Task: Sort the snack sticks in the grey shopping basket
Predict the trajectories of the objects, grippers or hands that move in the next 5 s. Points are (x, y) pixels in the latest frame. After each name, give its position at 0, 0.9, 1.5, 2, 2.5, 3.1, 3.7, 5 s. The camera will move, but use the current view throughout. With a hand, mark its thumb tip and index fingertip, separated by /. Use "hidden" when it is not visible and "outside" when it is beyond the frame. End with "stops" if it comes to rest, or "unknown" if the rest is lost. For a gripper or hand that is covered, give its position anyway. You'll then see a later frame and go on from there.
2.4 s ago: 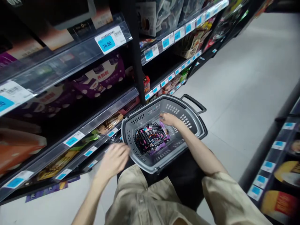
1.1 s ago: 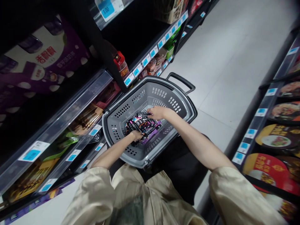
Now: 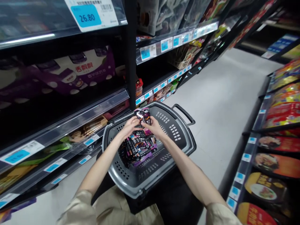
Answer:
black and pink snack stick pack: (140, 117) (137, 121) stops
right hand: (141, 123)/(145, 120) (143, 118)/(144, 119) (144, 118)/(145, 119) (146, 118)/(145, 121) unknown

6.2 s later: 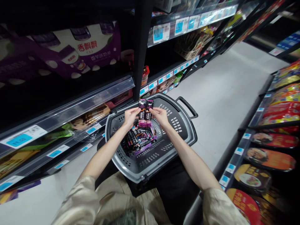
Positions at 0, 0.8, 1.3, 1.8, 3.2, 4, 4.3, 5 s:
left hand: (142, 108)/(140, 108) (142, 109)/(140, 108) (143, 109)/(140, 108) (143, 109)/(140, 108) (145, 111)/(143, 110) (147, 112)/(146, 112) unknown
right hand: (149, 109)/(149, 111) (149, 109)/(149, 111) (149, 109)/(149, 111) (149, 109)/(149, 111) (149, 109)/(147, 111) (149, 108)/(150, 107) (153, 106)/(154, 105) (147, 113)/(150, 111)

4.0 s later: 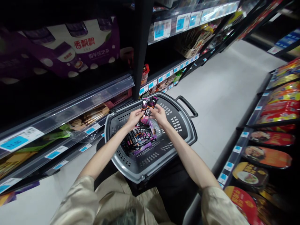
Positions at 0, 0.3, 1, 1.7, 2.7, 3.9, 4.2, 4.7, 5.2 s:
right hand: (149, 108)/(150, 106) (153, 105)/(154, 104) (147, 113)/(150, 110) (151, 108)/(152, 110) (152, 105)/(152, 110) (148, 115)/(151, 112) stops

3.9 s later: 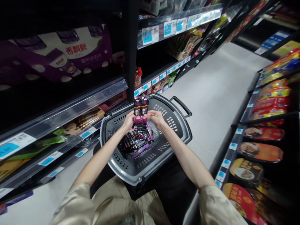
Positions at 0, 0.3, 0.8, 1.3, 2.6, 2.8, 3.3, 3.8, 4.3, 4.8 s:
black and pink snack stick pack: (145, 109) (145, 109) (144, 109) (145, 109) (144, 109) (144, 109) (142, 109) (146, 108) (147, 108) (151, 109)
left hand: (137, 117)/(140, 112) (137, 117)/(140, 112) (136, 116)/(140, 112) (137, 116)/(141, 111) (138, 116)/(141, 110) (140, 116)/(142, 111) (143, 118)/(138, 112) (137, 113)/(135, 107) (136, 108)/(138, 109) (141, 112)/(143, 112)
right hand: (143, 117)/(146, 113) (143, 116)/(146, 113) (142, 116)/(146, 113) (143, 116)/(147, 113) (142, 117)/(146, 113) (143, 116)/(145, 113) (140, 119)/(142, 112) (146, 109)/(146, 108) (147, 106)/(146, 111) (145, 110)/(148, 110)

